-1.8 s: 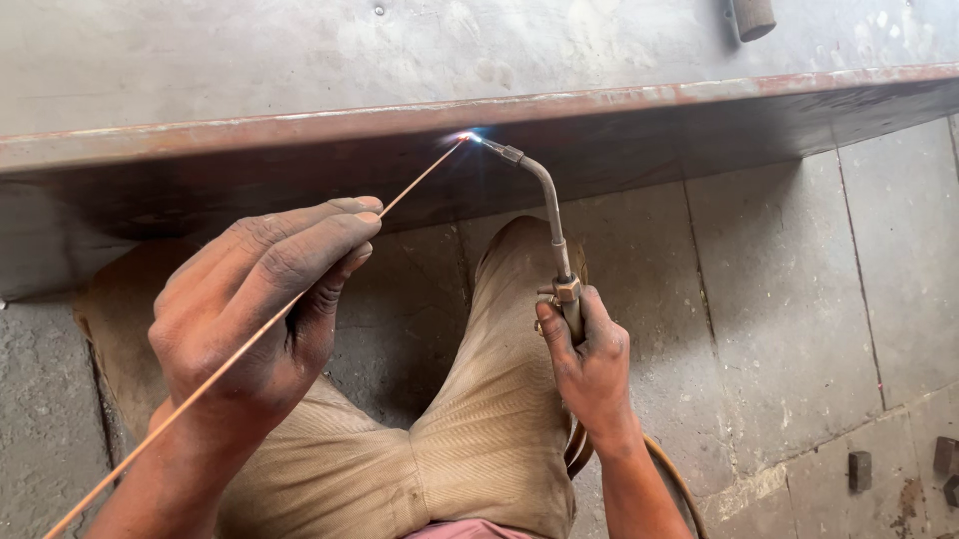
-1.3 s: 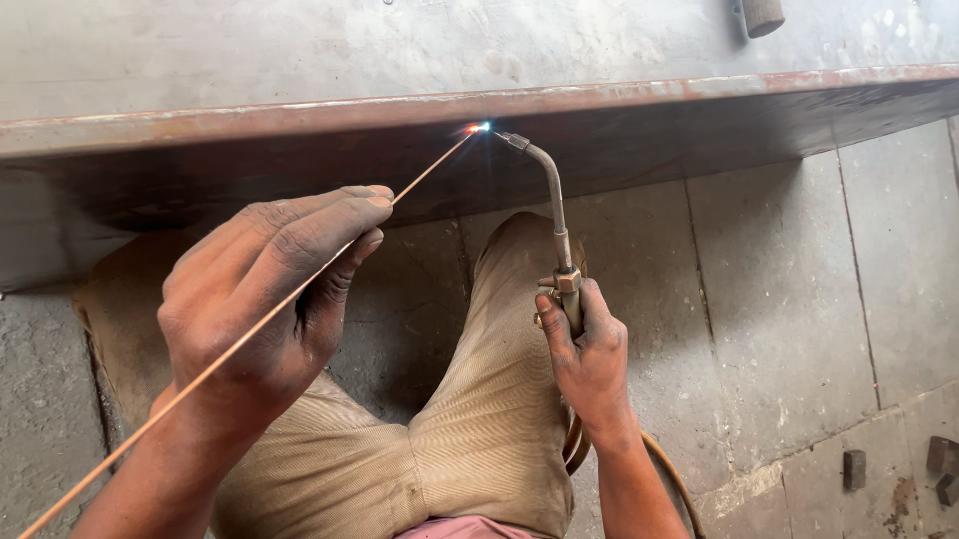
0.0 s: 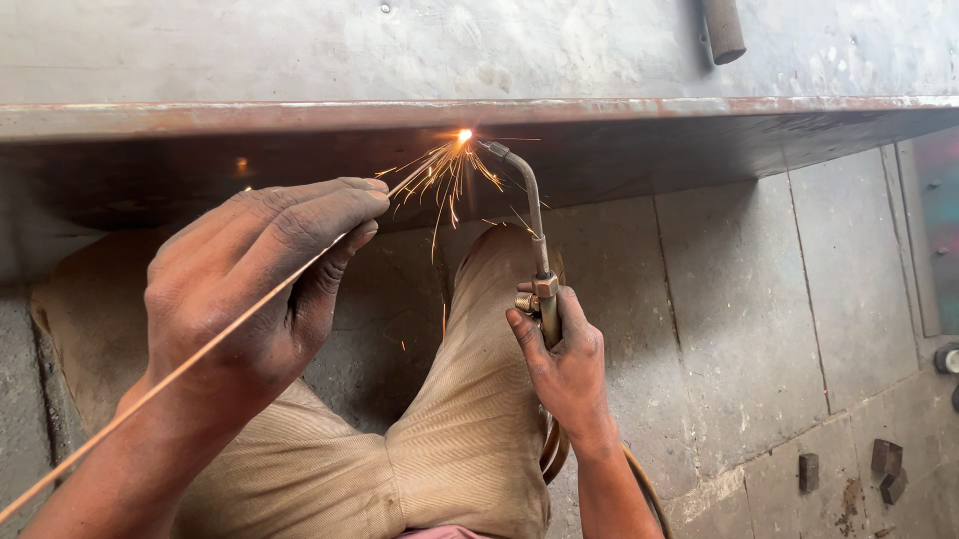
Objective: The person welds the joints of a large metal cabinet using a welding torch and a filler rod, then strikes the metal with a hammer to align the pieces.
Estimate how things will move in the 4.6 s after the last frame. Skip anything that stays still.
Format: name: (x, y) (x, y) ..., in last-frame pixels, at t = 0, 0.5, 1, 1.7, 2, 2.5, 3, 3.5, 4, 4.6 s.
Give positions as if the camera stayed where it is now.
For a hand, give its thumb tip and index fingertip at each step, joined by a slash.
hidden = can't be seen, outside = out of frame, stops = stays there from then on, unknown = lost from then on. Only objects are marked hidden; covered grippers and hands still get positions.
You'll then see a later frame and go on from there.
thin copper filler rod: (232, 326) (228, 316) (223, 315) (209, 323) (207, 324) (206, 324) (215, 333) (209, 346) (204, 346) (335, 347)
left hand: (373, 222)/(374, 190) (369, 219)/(368, 192) (365, 218)/(368, 192) (356, 224)/(360, 195) (353, 225)/(362, 197) (357, 221)/(359, 197) (356, 223)/(361, 206) (362, 226)/(364, 206) (359, 228)/(366, 206) (393, 263)/(407, 240)
right hand: (510, 312)/(523, 291) (508, 314)/(524, 294) (506, 317)/(523, 294) (502, 319)/(522, 294) (502, 320)/(521, 293) (499, 321)/(520, 293) (501, 323)/(521, 297) (500, 323)/(520, 296) (499, 326)/(519, 298) (516, 335)/(543, 286)

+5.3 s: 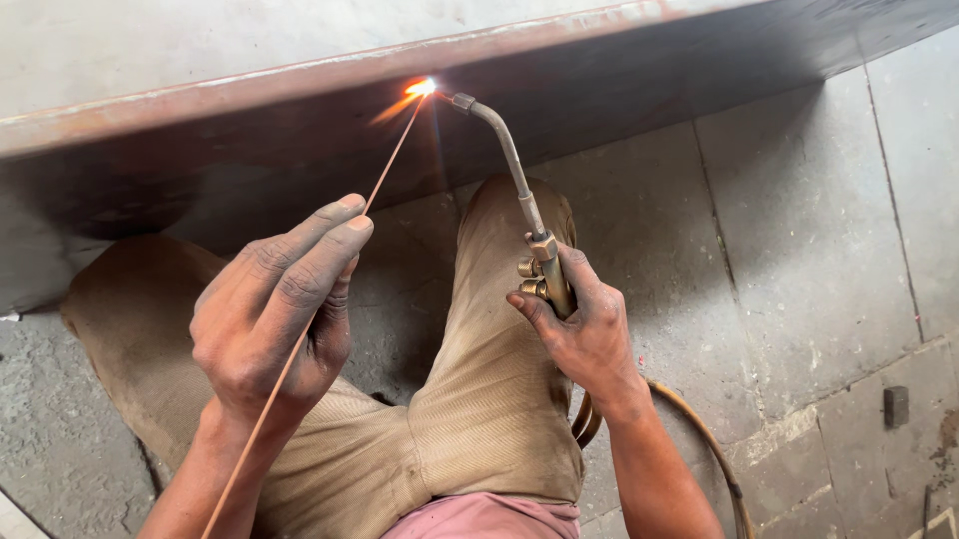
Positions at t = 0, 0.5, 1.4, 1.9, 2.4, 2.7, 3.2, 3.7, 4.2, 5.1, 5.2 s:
thin copper filler rod: (310, 319) (305, 324) (300, 322) (296, 322) (297, 322) (288, 325) (277, 331) (283, 328) (275, 333) (270, 340) (272, 332)
left hand: (353, 239)/(361, 220) (355, 232)/(359, 213) (351, 228)/(355, 212) (350, 224)/(358, 206) (353, 227)/(356, 208) (347, 222)/(350, 207) (345, 222)/(347, 206) stops

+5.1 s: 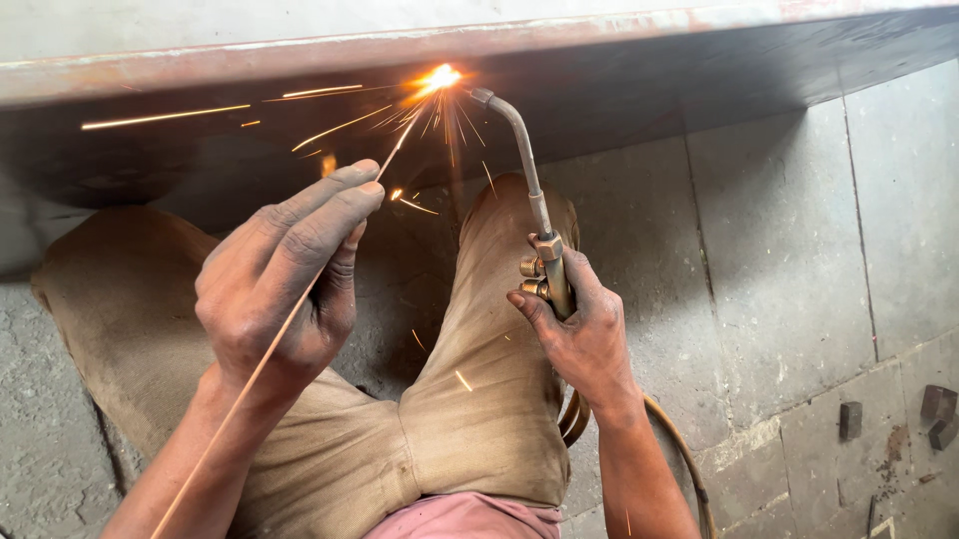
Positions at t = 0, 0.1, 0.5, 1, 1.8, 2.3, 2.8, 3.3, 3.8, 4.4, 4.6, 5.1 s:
gas welding torch with hoses: (548, 246) (549, 245) (550, 243) (548, 244) (556, 245) (555, 243) (555, 243) (556, 245) (555, 245) (563, 267) (553, 224) (22, 426)
thin copper filler rod: (288, 322) (290, 314) (288, 315) (287, 315) (322, 310) (324, 309) (314, 314) (321, 327) (316, 337) (341, 351) (578, 266) (216, 194)
left hand: (367, 205)/(370, 189) (368, 201)/(371, 184) (363, 206)/(366, 190) (357, 206)/(363, 191) (389, 203)/(394, 186) (389, 200)/(394, 183) (368, 227)/(370, 213) (372, 250)/(376, 229) (379, 256)/(385, 227) (464, 266)/(482, 241) (548, 304)/(560, 272) (204, 401)/(267, 395)
right hand: (512, 294)/(537, 238) (511, 296)/(536, 241) (512, 293)/(539, 237) (511, 295)/(538, 239) (516, 296)/(544, 238) (515, 296)/(542, 238) (516, 296)/(542, 238) (518, 295)/(544, 236) (517, 294)/(546, 236) (514, 316)/(551, 241) (482, 298)/(547, 185) outside

